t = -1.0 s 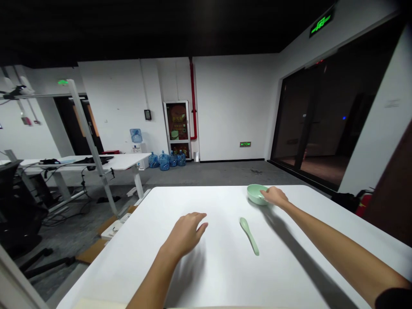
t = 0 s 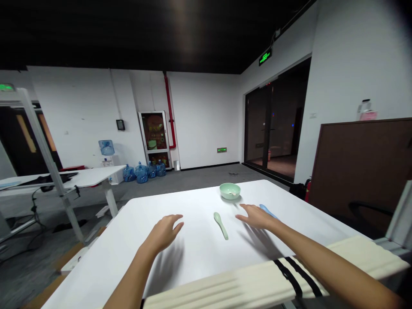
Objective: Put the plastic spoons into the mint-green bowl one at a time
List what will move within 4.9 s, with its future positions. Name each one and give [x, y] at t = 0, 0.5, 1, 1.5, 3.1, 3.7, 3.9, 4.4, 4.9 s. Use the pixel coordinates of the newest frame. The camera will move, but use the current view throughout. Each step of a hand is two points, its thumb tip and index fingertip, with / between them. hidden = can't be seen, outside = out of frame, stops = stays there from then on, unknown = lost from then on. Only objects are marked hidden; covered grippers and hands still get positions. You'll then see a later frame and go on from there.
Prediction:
beige plastic spoon: [232, 194] [232, 194] [228, 192] [230, 184] [274, 208] stops
blue plastic spoon: [267, 211] [267, 211] [267, 211] [267, 211] [267, 211] [267, 211] [271, 215] [270, 214] [259, 210]
left hand: [183, 223]/[183, 218] [184, 221]/[185, 216] [185, 216]/[189, 211] [184, 217]/[187, 212] [186, 222]/[186, 217] stops
right hand: [237, 216]/[240, 206] [232, 189]/[236, 191] [230, 193]/[234, 195] [233, 187]/[237, 191] [280, 215]/[281, 213] [273, 209]/[279, 209] [269, 209]/[275, 209] [272, 217]/[271, 212] [260, 213]/[263, 212]

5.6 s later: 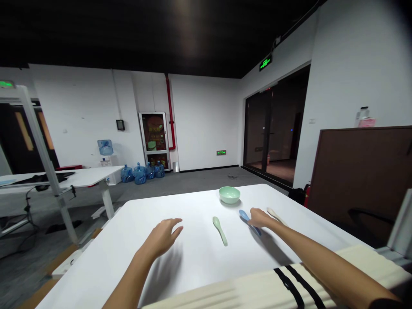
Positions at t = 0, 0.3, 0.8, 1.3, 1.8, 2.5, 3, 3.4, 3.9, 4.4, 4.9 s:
beige plastic spoon: [276, 215] [276, 215] [276, 215] [276, 215] [276, 215] [275, 216] [276, 216] [252, 193] [229, 193] [229, 198] [231, 199]
right hand: [252, 224]/[253, 221] [252, 224]/[253, 221] [252, 225]/[253, 221] [252, 227]/[253, 222] [250, 228]/[253, 223] [272, 213]/[280, 213] [283, 224]/[284, 220] [258, 199]/[261, 199] [233, 195]/[236, 194] [231, 197]/[235, 196] [239, 196]/[243, 194]

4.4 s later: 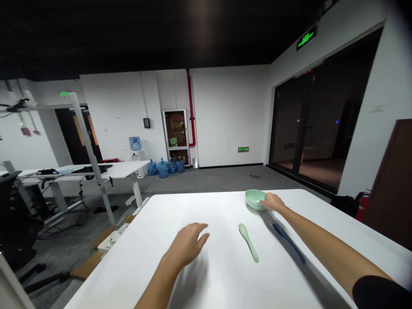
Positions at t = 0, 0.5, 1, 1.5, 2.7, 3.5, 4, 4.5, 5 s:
beige plastic spoon: [259, 203] [262, 205] [262, 205] [262, 205] [264, 203] [268, 196] [309, 216] [314, 225] [320, 234]
right hand: [261, 202]/[266, 201] [274, 204]/[278, 201] [288, 226]/[290, 216] [291, 226]/[292, 218] [265, 200]/[271, 202] [270, 197]/[275, 199] [314, 223]/[320, 229] unknown

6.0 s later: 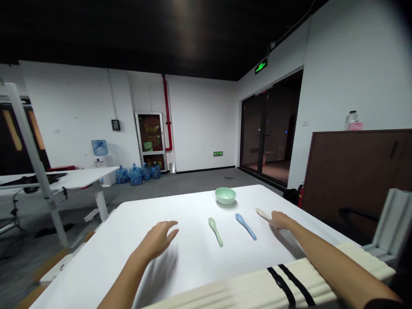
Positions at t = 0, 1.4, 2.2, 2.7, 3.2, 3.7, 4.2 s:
beige plastic spoon: hidden [270, 219] [265, 215] [257, 202] [230, 194] [226, 198] [226, 199]

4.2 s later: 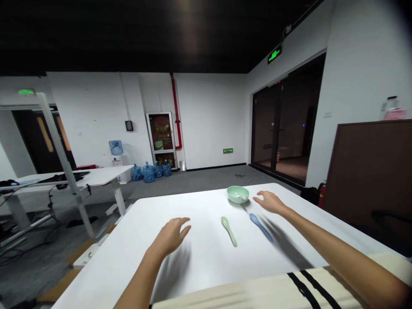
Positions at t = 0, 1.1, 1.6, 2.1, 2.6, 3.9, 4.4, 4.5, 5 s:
beige plastic spoon: [239, 198] [239, 198] [237, 197] [234, 191] [232, 217] [236, 228] stops
mint-green plastic spoon: [229, 230] [229, 230] [229, 230] [229, 230] [229, 230] [229, 230] [229, 228] [228, 228] [247, 202]
right hand: [254, 197]/[257, 194] [249, 195]/[252, 195] [240, 196]/[242, 194] [237, 194]/[241, 196] [236, 222]/[241, 227] [240, 232]/[245, 235] [232, 235]/[232, 228] [232, 235]/[232, 229] [255, 210]/[260, 214]

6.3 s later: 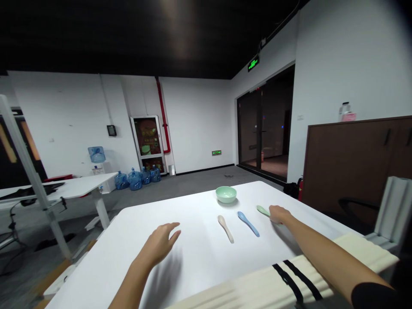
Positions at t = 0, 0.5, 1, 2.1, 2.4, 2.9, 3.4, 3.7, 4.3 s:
beige plastic spoon: [226, 227] [226, 227] [226, 227] [226, 227] [223, 227] [221, 188] [224, 196] [225, 195] [229, 199]

